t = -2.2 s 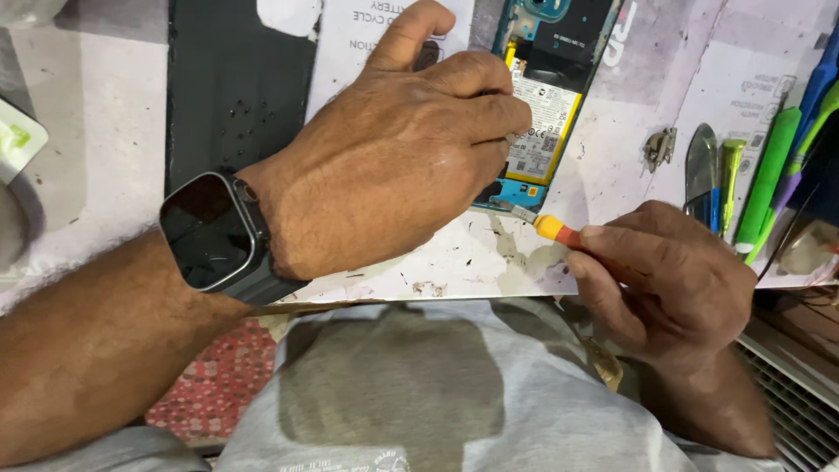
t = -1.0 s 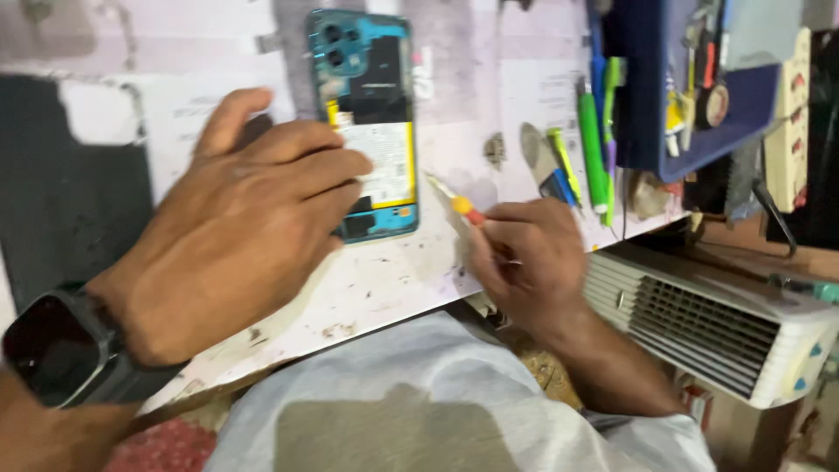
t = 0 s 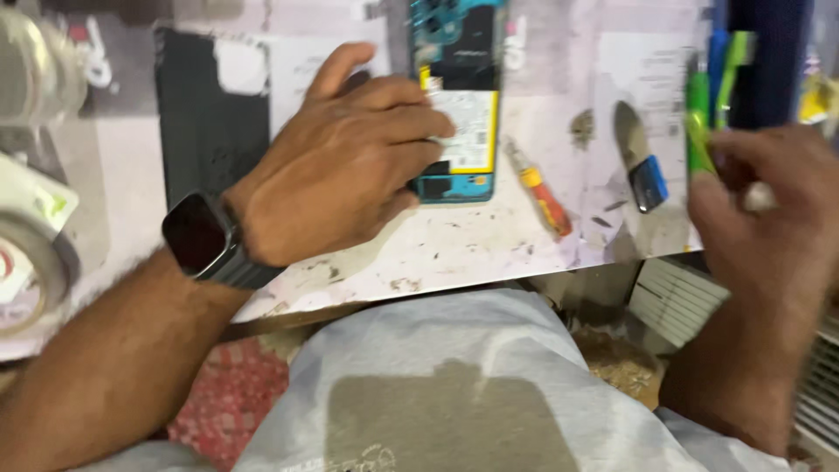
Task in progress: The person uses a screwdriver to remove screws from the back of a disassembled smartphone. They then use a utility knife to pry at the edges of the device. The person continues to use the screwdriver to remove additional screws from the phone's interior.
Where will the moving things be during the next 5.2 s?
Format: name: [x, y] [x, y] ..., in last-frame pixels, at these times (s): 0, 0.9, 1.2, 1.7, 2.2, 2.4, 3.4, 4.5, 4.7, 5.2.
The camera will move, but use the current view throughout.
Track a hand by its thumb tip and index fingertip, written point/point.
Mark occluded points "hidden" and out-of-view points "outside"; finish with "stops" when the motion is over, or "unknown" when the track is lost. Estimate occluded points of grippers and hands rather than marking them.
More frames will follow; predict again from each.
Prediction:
slim lime-green precision screwdriver: [699, 142] [521, 193] [512, 202] [477, 218] [444, 213] [453, 204] [460, 197] [445, 202] [453, 201] [457, 203]
left hand: [405, 206]/[431, 164] [403, 169]/[417, 160] [405, 168]/[413, 163] [404, 174]/[403, 173] [402, 176]/[402, 176] [402, 177]/[410, 168] stops
right hand: [693, 176]/[705, 143] [513, 199]/[587, 181] [501, 208]/[565, 183] [486, 244]/[510, 224] [459, 241]/[457, 211] [471, 219]/[463, 180] [490, 217]/[471, 173] [487, 223]/[463, 194] [483, 218]/[469, 192] [480, 228]/[466, 193]

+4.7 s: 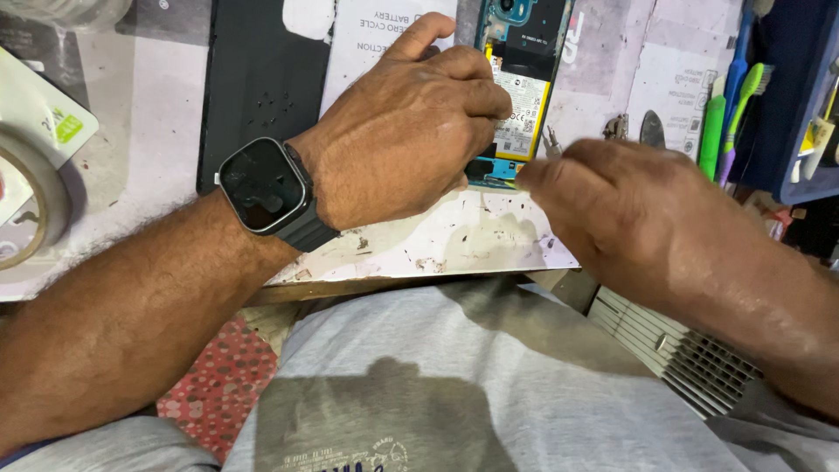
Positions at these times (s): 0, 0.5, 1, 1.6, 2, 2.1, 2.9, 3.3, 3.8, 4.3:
slim lime-green precision screwdriver: [513, 185] [518, 187] [522, 190] [542, 199] [530, 203] [530, 205] [534, 188] [580, 195] [607, 195] [631, 200]
left hand: [460, 156]/[480, 145] [458, 157]/[476, 147] [455, 160]/[475, 144] [456, 168]/[476, 149] [451, 190]/[482, 143] [453, 189]/[483, 145] [483, 145]/[476, 149] [306, 103]/[309, 109] [291, 121]/[298, 122] [425, 115]/[442, 103]
right hand: [543, 204]/[535, 177] [540, 214]/[534, 178] [542, 223]/[540, 184] [570, 225]/[554, 212] [555, 231]/[549, 213] [549, 229]/[546, 215] [551, 209]/[556, 202] [587, 210]/[600, 203] [605, 209]/[622, 200] [612, 234]/[628, 203]

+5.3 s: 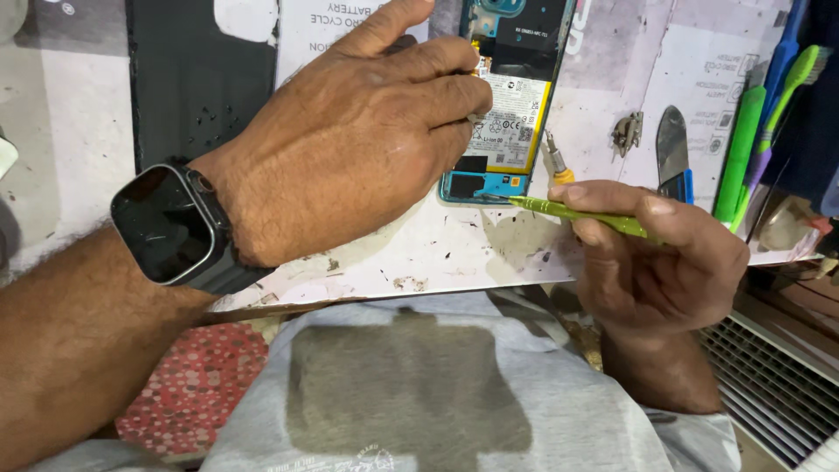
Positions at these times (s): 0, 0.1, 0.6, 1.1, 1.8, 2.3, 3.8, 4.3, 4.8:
slim lime-green precision screwdriver: [590, 218] [586, 221] [552, 214] [553, 217] [572, 216] [642, 215] [592, 244] [573, 234] [571, 237]
left hand: [439, 143]/[447, 135] [436, 146]/[444, 137] [432, 149]/[444, 140] [435, 153]/[437, 144] [435, 170]/[442, 166] [343, 141]/[339, 148] [425, 180]/[444, 151] [436, 167]/[433, 154] [427, 170]/[434, 155]
right hand: [598, 221]/[662, 201] [595, 222]/[662, 202] [558, 215]/[616, 195] [560, 219]/[618, 196] [585, 220]/[658, 194] [660, 227]/[687, 210] [599, 248]/[670, 222] [585, 252]/[635, 217] [581, 255]/[642, 217]

